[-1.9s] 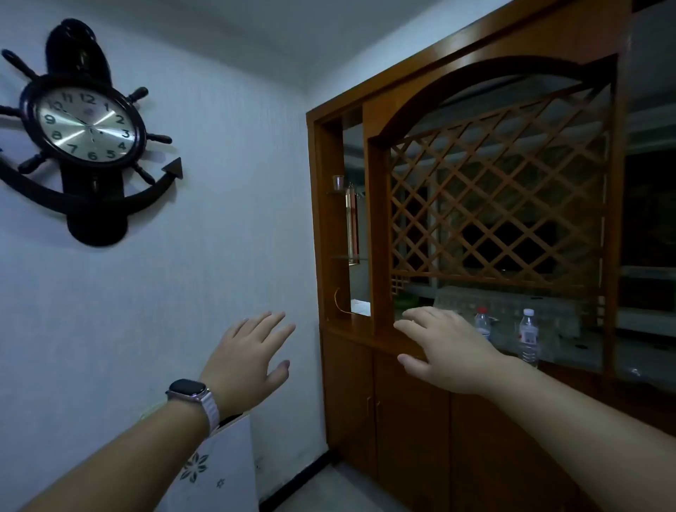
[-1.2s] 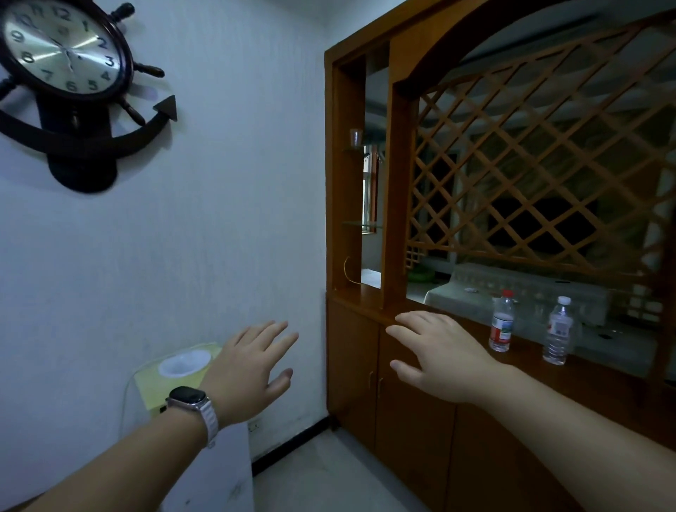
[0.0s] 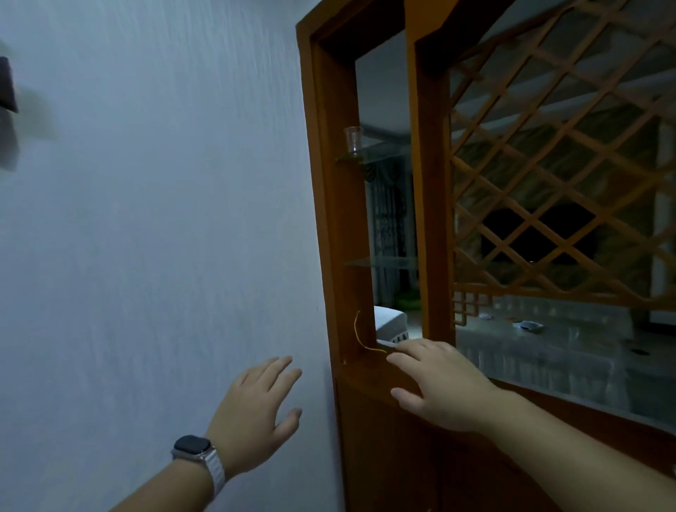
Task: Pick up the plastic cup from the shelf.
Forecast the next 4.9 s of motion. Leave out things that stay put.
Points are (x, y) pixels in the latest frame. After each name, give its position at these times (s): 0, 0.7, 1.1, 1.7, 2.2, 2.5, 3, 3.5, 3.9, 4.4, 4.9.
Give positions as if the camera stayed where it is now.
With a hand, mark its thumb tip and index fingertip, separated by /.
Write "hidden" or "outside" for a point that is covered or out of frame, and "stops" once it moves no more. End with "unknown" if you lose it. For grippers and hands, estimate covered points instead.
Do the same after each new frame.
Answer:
clear plastic cup: (354, 141) (354, 141) (354, 141) (354, 141) (354, 141) (354, 141) (354, 141) (352, 141) (353, 136) (343, 131) (331, 142)
left hand: (299, 417)/(296, 383) (322, 305)/(319, 288) (319, 279)/(317, 266) (325, 252)/(326, 239) (328, 204)/(330, 191) (332, 169)/(333, 154) (340, 134)/(342, 131) (352, 135)/(354, 135) (351, 132)/(354, 132) (344, 128)/(347, 126) (331, 144)/(334, 135)
right hand: (389, 388)/(381, 348) (379, 295)/(376, 277) (357, 276)/(356, 263) (346, 244)/(348, 232) (344, 202)/(344, 188) (340, 166)/(341, 152) (350, 134)/(362, 130) (354, 134)/(368, 136) (354, 132)/(362, 132) (351, 128)/(350, 131) (339, 145)/(335, 149)

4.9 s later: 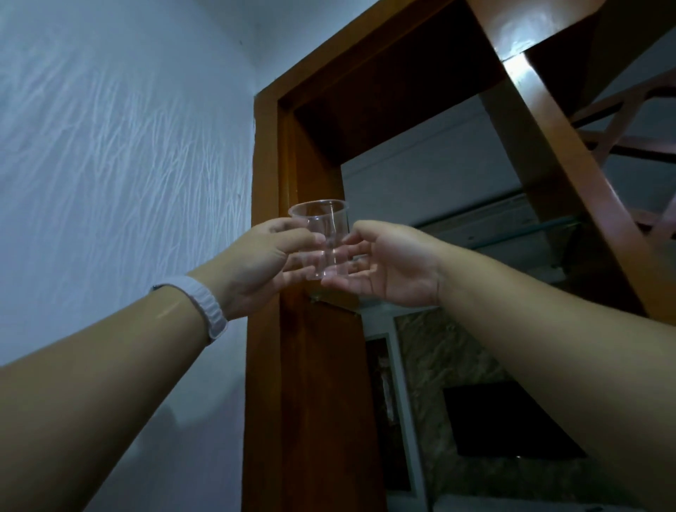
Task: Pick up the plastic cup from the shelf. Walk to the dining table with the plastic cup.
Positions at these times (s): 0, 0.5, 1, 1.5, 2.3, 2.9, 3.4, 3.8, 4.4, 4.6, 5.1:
clear plastic cup: (322, 239) (274, 418) outside outside hidden hidden hidden hidden hidden hidden hidden
left hand: (323, 241)/(326, 226) (274, 438)/(275, 374) outside unknown
right hand: (344, 246)/(328, 259) (303, 433)/(269, 435) outside unknown

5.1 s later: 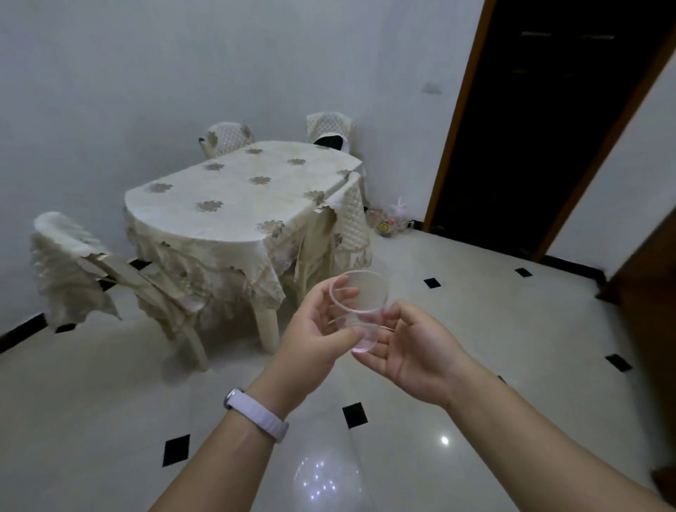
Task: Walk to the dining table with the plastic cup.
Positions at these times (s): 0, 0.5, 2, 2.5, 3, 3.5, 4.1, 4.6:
clear plastic cup: (359, 309) (402, 237) (440, 146) (434, 135) (421, 121) (389, 113) (355, 111) (342, 109)
left hand: (360, 333)/(351, 282) (405, 249)/(399, 221) (440, 148)/(440, 136) (436, 135)/(435, 125) (423, 123)/(421, 113) (390, 115)/(387, 109) (357, 112)/(352, 107) (347, 108)/(340, 104)
right hand: (377, 319)/(356, 314) (415, 245)/(398, 247) (447, 150)/(440, 152) (439, 139)/(431, 144) (427, 125)/(419, 129) (394, 115)/(390, 118) (360, 111)/(356, 114) (345, 109)/(341, 114)

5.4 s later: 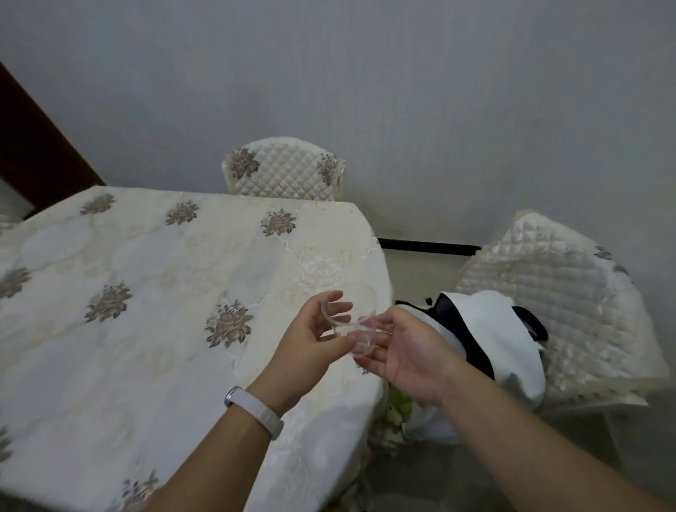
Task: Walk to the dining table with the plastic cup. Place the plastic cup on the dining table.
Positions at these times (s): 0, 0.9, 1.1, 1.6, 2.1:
clear plastic cup: (352, 316) (318, 252) (322, 252) (334, 252) (336, 259)
left hand: (353, 341)/(345, 297) (318, 264)/(308, 235) (325, 264)/(316, 242) (338, 262)/(327, 243) (341, 265)/(329, 250)
right hand: (372, 323)/(358, 324) (335, 252)/(328, 257) (338, 251)/(332, 254) (347, 250)/(342, 252) (346, 255)/(342, 258)

